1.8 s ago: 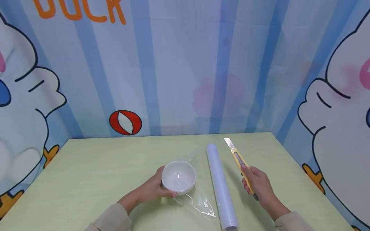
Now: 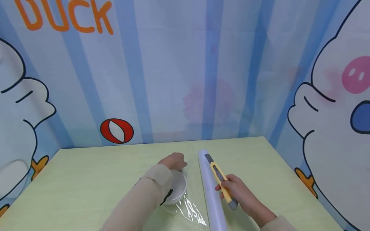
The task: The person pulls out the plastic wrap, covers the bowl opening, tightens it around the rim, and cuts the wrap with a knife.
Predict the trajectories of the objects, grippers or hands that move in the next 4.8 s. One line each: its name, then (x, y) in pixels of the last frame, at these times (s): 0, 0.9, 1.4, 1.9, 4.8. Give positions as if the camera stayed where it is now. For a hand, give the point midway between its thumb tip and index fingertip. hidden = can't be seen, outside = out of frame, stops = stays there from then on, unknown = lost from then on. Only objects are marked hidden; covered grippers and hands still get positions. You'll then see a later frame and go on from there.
white bowl: (178, 187) (178, 187) (178, 187) (178, 187) (163, 191)
yellow utility knife: (221, 180) (200, 167) hidden hidden hidden
left hand: (184, 161) (187, 162) (186, 160) (187, 161) (164, 174)
right hand: (217, 177) (198, 165) unknown

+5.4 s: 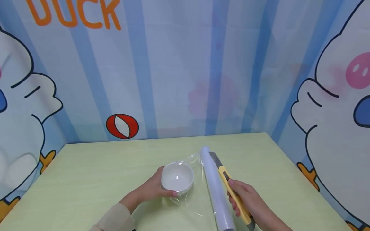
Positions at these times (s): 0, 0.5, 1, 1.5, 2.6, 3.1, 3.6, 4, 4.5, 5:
yellow utility knife: (232, 189) (235, 187) (239, 189) (249, 187) (251, 179) stops
right hand: (223, 182) (226, 178) (229, 179) (240, 177) (244, 167) (247, 167) (217, 163) (203, 158) (193, 156) (196, 168)

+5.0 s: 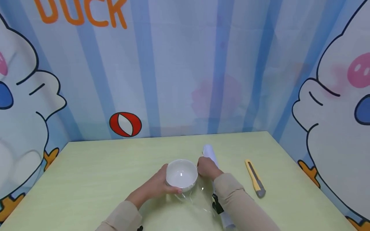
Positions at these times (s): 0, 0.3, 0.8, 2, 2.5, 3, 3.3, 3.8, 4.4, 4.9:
roll of plastic wrap: (216, 189) (216, 189) (216, 189) (226, 179) (236, 177) (241, 172) stops
right hand: (199, 166) (197, 169) (195, 177) (197, 185) (198, 185) (200, 183) (200, 184) (203, 181) (198, 176) (197, 173)

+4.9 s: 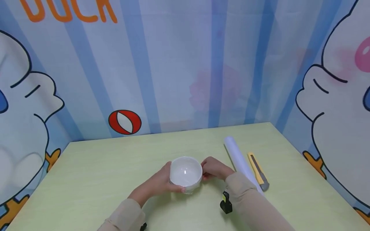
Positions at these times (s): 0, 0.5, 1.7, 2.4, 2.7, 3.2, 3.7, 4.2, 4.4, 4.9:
right hand: (198, 168) (199, 170) (201, 173) (200, 176) (203, 178) (203, 181) (203, 184) (199, 187) (199, 186) (201, 188)

